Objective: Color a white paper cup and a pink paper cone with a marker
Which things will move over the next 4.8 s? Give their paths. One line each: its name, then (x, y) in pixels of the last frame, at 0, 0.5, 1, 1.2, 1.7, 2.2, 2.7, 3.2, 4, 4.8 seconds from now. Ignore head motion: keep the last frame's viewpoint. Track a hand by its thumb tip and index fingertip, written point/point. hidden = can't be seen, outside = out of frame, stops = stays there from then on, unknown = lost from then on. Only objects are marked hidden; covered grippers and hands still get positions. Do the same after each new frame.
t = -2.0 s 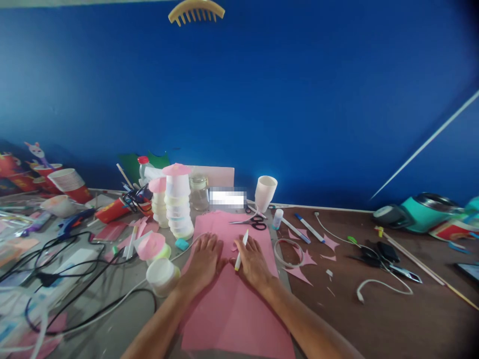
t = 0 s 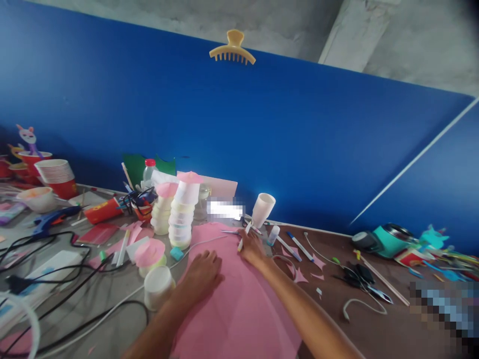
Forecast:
white marker with yellow end: (244, 236) (248, 244) (250, 243) (250, 240) (243, 231) (247, 277) (244, 282) (246, 276) (245, 259) (250, 282)
left hand: (221, 272)/(218, 269) (217, 268)/(219, 264) (217, 267)/(216, 266) (217, 266)/(216, 266) (217, 267)/(215, 265) (215, 262)/(215, 265) (216, 262)/(217, 257) (218, 265)/(218, 259) (217, 266)/(218, 257) (213, 261)/(217, 258)
right hand: (242, 245)/(238, 231) (244, 249)/(238, 238) (250, 249)/(240, 239) (252, 249)/(240, 237) (243, 238)/(235, 228) (237, 287)/(233, 267) (246, 298)/(227, 278) (235, 292)/(232, 267) (238, 265)/(236, 250) (241, 292)/(237, 275)

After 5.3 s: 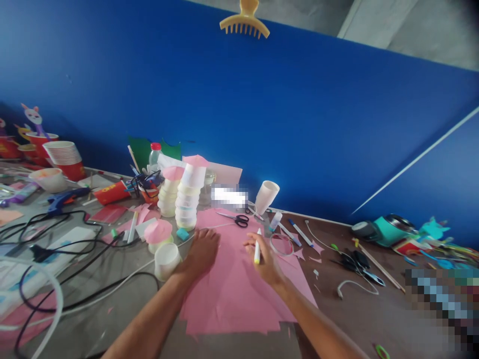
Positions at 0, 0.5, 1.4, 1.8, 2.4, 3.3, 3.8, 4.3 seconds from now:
white marker with yellow end: (257, 247) (237, 241) (235, 228) (212, 217) hidden (204, 225) stops
black-handled scissors: (237, 219) (237, 219) (237, 219) (237, 219) (237, 219) (235, 220) (237, 220) (255, 253)
left hand: (216, 244)/(220, 241) (216, 242)/(219, 240) (223, 242)/(226, 239) (213, 233)/(218, 229) unknown
right hand: (247, 248)/(245, 237) (234, 249)/(232, 226) (232, 246)/(233, 225) (231, 248)/(227, 239) (229, 249)/(226, 244) (242, 223)/(237, 218) (244, 222)/(237, 217) (261, 260)/(254, 252)

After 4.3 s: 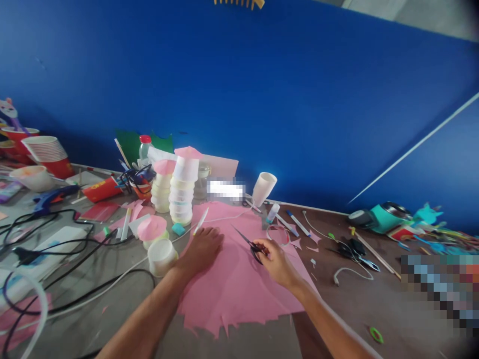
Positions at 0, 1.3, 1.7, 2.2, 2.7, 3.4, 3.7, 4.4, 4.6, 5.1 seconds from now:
black-handled scissors: (252, 245) (247, 250) (265, 245) stops
thin round ring: (278, 235) (249, 251) (250, 252) (227, 265) (227, 266) (231, 317) (230, 283) (227, 292) stops
left hand: (220, 244)/(224, 242) (218, 244)/(224, 234) (217, 244)/(224, 235) (211, 240)/(223, 232) (211, 234)/(217, 226) (213, 238)/(219, 233) stops
right hand: (258, 253)/(251, 244) (257, 268)/(250, 273) (259, 265)/(249, 268) (233, 283)/(229, 281) (223, 287)/(225, 256) (240, 356)/(226, 313) (232, 309)/(225, 277) (232, 322)/(221, 292) (232, 320)/(221, 289) (236, 317)/(225, 290)

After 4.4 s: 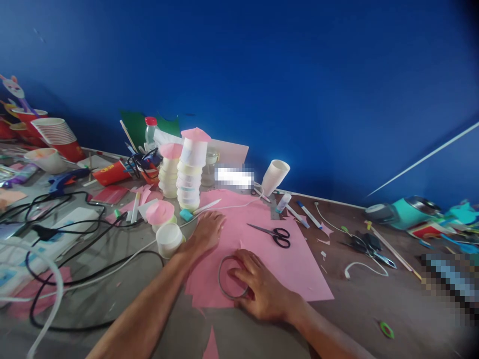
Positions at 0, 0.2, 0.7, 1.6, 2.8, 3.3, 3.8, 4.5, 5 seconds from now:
left hand: (220, 225)/(227, 220) (220, 226)/(227, 221) (220, 227)/(228, 222) (222, 227)/(227, 223) (222, 227)/(226, 224) (221, 227)/(225, 223) (222, 227)/(227, 223) (221, 227)/(226, 224) (232, 237)/(236, 223)
right hand: (237, 305)/(227, 276) (238, 303)/(227, 274) (242, 301)/(231, 274) (237, 305)/(231, 272) (237, 309)/(231, 274) (237, 309)/(231, 272) (242, 302)/(228, 263) (240, 306)/(227, 269) (239, 306)/(226, 268)

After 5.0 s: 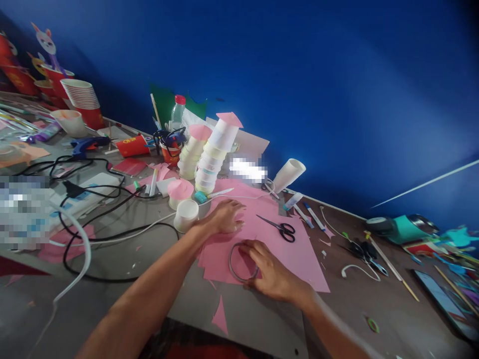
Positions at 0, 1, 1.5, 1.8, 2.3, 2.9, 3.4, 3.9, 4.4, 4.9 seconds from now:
black-handled scissors: (280, 227) (280, 227) (280, 227) (280, 227) (279, 226) (277, 226) (268, 219) (262, 225) (267, 225) (267, 225)
left hand: (242, 223)/(247, 211) (236, 277)/(244, 245) (239, 279)/(249, 246) (238, 279)/(248, 248) (239, 279)/(246, 249) (238, 279)/(244, 250) (238, 278)/(242, 253) (238, 277)/(240, 255) (241, 281)/(239, 256) (241, 284)/(239, 254)
right hand: (246, 284)/(235, 249) (245, 286)/(239, 248) (244, 285)/(239, 246) (250, 287)/(243, 243) (291, 228)/(284, 223) (290, 232)/(278, 224) (278, 227)/(268, 217) (271, 231)/(262, 224) (257, 208)/(249, 208) (223, 192)/(217, 196)

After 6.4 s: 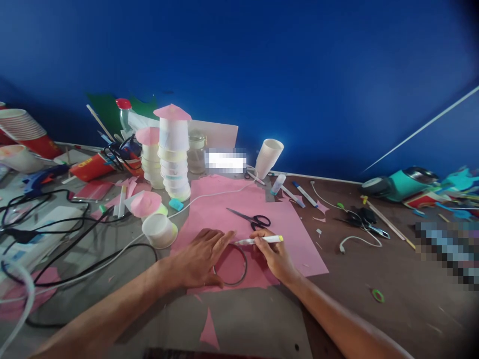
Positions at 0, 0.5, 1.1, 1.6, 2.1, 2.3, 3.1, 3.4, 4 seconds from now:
white marker with yellow end: (259, 240) (256, 241) (258, 244) (267, 270) (258, 320) (250, 328) (346, 297) (274, 287) (265, 261)
right hand: (255, 236)/(250, 240) (253, 238)/(248, 242) (254, 240)/(249, 245) (262, 266)/(256, 270) (254, 313)/(248, 318) (246, 326)/(240, 327) (338, 297)/(326, 283) (263, 303)/(259, 285) (271, 274)/(251, 262)

